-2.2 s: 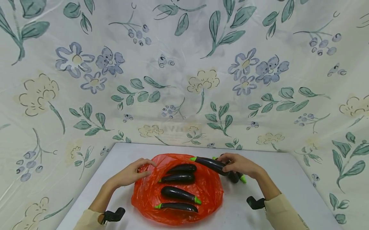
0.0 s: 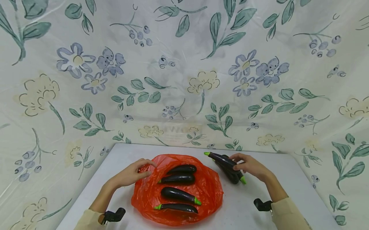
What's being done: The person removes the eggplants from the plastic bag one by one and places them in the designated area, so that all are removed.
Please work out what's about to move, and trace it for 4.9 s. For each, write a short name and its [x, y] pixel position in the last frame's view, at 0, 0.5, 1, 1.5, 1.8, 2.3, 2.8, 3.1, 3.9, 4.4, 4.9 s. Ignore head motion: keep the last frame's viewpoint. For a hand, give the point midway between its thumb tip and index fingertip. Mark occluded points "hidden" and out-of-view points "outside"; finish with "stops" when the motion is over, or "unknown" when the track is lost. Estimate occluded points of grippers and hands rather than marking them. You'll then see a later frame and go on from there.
dark purple eggplant with green stem: [223, 160] [228, 159] [235, 158] [239, 159] [240, 161] [242, 166] stops
right hand: [221, 162] [225, 160] [230, 160] [234, 160] [234, 162] [236, 167] [236, 168] [236, 169] [227, 161] [214, 158] [199, 162]

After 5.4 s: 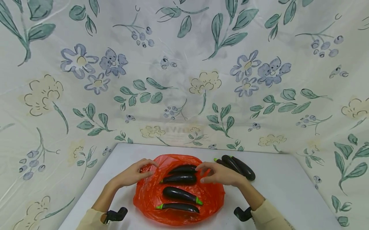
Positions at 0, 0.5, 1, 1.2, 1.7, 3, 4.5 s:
plump dark eggplant with green stem: [182, 194] [182, 194] [182, 194] [182, 194] [181, 194] [183, 194] [188, 186]
right hand: [189, 174] [183, 180] [178, 182] [177, 183] [178, 190] [178, 190] [184, 182]

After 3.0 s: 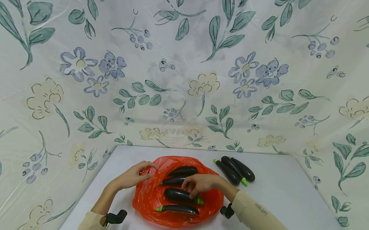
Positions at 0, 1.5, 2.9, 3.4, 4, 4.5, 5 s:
plump dark eggplant with green stem: [183, 195] [187, 187] [213, 176] [222, 174] [234, 171] [241, 169] [244, 166]
right hand: [177, 191] [184, 183] [209, 174] [217, 171] [228, 168] [234, 166] [237, 162]

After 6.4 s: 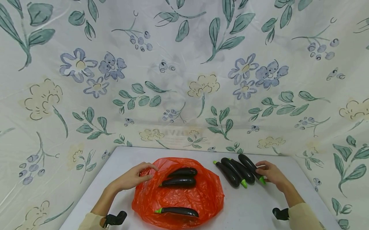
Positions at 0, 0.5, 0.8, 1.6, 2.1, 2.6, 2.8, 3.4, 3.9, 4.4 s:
right hand: [245, 166] [244, 168] [244, 170] [244, 172] [245, 171] [245, 170] [245, 167] [234, 159] [222, 159] [210, 164]

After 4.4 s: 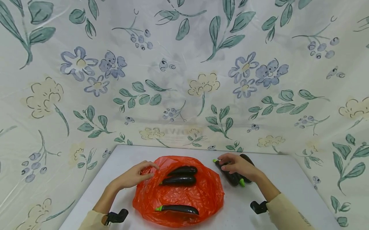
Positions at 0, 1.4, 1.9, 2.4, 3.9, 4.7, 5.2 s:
slender dark eggplant with green stem: [179, 208] [179, 208] [179, 208] [179, 208] [183, 200] [193, 186] [210, 180]
right hand: [210, 163] [180, 190] [179, 201] [179, 204] [184, 195] [195, 183] [210, 178]

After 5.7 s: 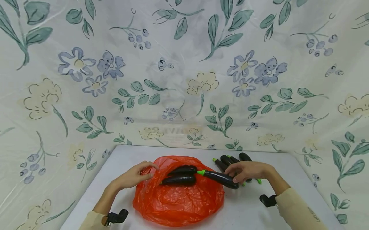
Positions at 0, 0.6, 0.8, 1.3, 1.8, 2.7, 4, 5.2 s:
slender dark eggplant with green stem: [220, 178] [232, 172] [234, 171] [242, 166] [251, 161] [259, 164] [259, 167] [260, 167]
right hand: [219, 176] [230, 172] [233, 171] [239, 166] [246, 163] [254, 166] [255, 169] [222, 158]

